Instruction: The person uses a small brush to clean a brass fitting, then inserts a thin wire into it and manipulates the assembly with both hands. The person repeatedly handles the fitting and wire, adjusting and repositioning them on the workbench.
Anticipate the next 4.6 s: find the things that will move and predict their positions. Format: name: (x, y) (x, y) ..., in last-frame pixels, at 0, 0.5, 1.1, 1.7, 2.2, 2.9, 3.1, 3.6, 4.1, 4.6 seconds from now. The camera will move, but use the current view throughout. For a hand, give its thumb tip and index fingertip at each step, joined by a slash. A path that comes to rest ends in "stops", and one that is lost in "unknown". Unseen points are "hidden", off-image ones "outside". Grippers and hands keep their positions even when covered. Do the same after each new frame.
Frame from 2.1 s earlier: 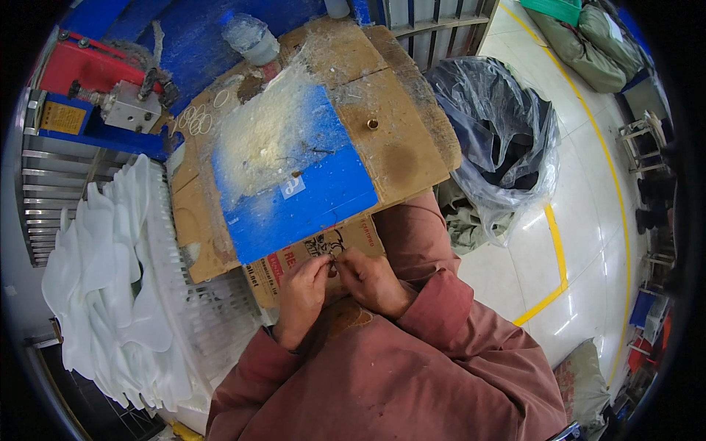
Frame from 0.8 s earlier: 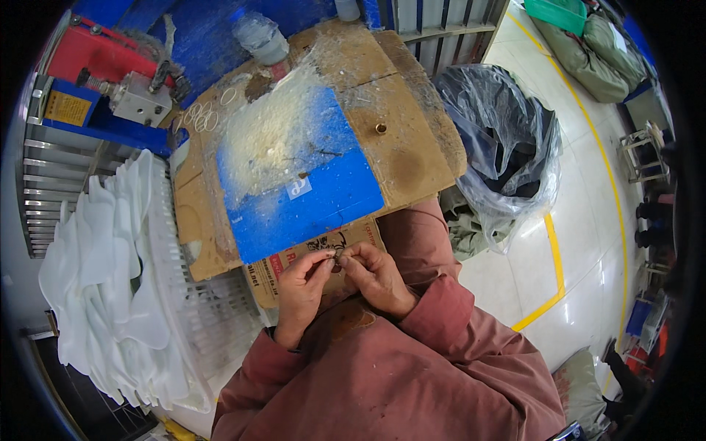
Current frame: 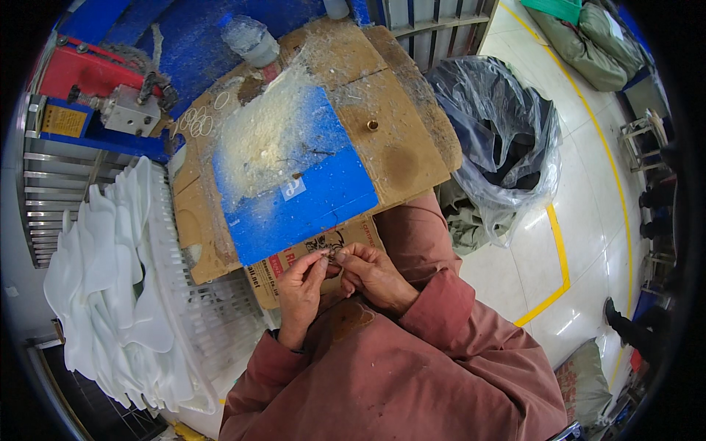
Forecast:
right hand: (341, 254)/(337, 262) (341, 255)/(336, 262) (340, 257)/(336, 264) (340, 263)/(341, 259) (340, 261)/(339, 266) (341, 261)/(340, 266) (341, 261)/(340, 266) (341, 269)/(344, 264) (347, 268)/(346, 264) (349, 259)/(350, 259)

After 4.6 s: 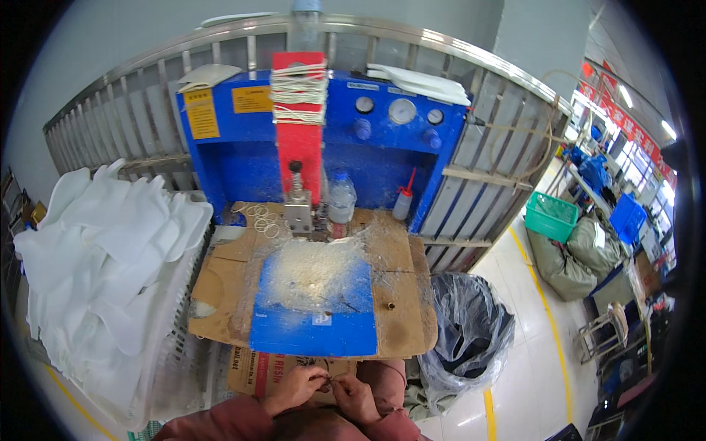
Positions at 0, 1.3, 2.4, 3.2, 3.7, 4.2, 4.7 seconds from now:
small brass nozzle fitting: (328, 378) (314, 378) (319, 377) (305, 364) (316, 366) (318, 376) (320, 372)
thin metal wire: hidden (319, 378) hidden (327, 371) (331, 369) (334, 376) (323, 373)
left hand: (322, 378)/(328, 375) (309, 382)/(315, 375) (314, 380)/(317, 374) (299, 362)/(302, 358) (311, 366)/(313, 364) (309, 375)/(314, 373) (312, 375)/(318, 372)
right hand: (334, 381)/(333, 382) (321, 381)/(317, 385) (320, 384)/(322, 380) (333, 371)/(328, 375) (339, 370)/(336, 373) (338, 376)/(333, 379) (327, 375)/(323, 370)

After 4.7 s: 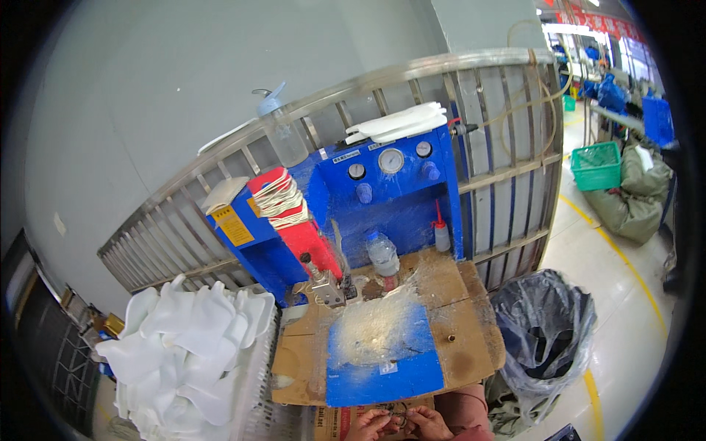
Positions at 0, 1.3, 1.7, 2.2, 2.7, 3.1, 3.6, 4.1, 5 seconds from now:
small brass nozzle fitting: (390, 415) (383, 417) hidden hidden hidden hidden (389, 407) (394, 402) (395, 399)
thin metal wire: (403, 415) hidden hidden hidden hidden hidden (409, 408) (416, 403) (459, 372)
left hand: (382, 418)/(389, 414) (375, 419)/(380, 416) (376, 422)/(376, 421) (377, 422)/(378, 423) (383, 419)/(384, 419) (378, 421)/(379, 420) (385, 410)/(386, 409) (389, 405)/(392, 402) (390, 399)/(395, 397)
right hand: (406, 415)/(403, 411) (403, 424)/(404, 426) (414, 423)/(412, 424) (421, 428)/(418, 427) (421, 424)/(416, 421) (418, 426)/(414, 420) (418, 412)/(417, 407) (420, 404)/(420, 402) (465, 372)/(462, 375)

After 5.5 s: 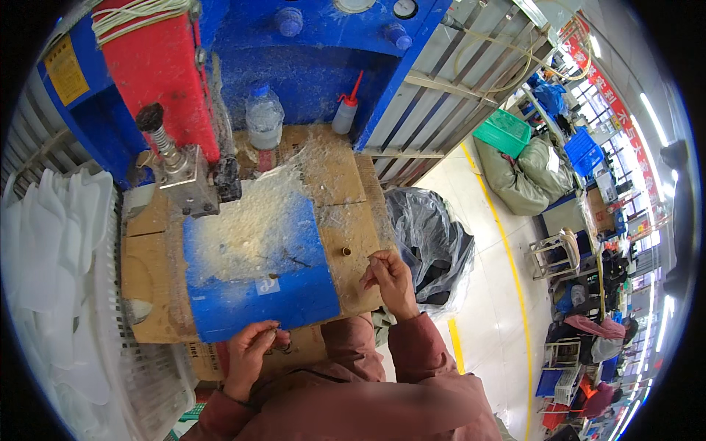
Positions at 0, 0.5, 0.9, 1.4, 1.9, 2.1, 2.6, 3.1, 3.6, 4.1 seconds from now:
thin metal wire: (365, 258) (367, 229) (362, 185) (357, 184) (353, 184) (355, 185) (362, 183) (354, 159) (315, 134) hidden
right hand: (375, 260)/(370, 261) (374, 229)/(370, 229) (367, 186)/(367, 189) (360, 185)/(362, 185) (358, 186)/(361, 185) (359, 186)/(361, 185) (366, 185)/(365, 186) (358, 162)/(358, 162) (320, 137)/(319, 133) (313, 140)/(311, 137)

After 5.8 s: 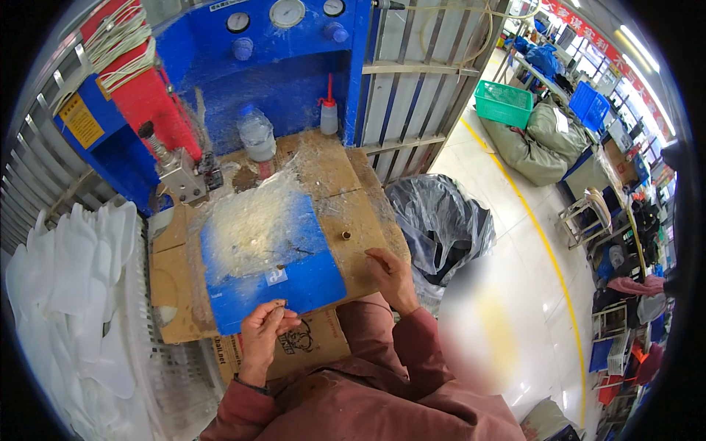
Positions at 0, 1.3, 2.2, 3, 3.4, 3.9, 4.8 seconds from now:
thin metal wire: hidden hidden hidden (309, 173) (294, 295) (289, 318) (284, 320)
left hand: (280, 309)/(284, 304) (280, 305)/(281, 294) (284, 319)/(286, 312) (278, 305)/(281, 298) (270, 311)/(272, 300) (279, 324)/(280, 311) (278, 325)/(279, 312)
right hand: (371, 262)/(370, 253) (362, 233)/(362, 222) (300, 147)/(301, 148) (324, 176)/(323, 172) (306, 301)/(303, 296) (300, 325)/(301, 320) (297, 330)/(291, 321)

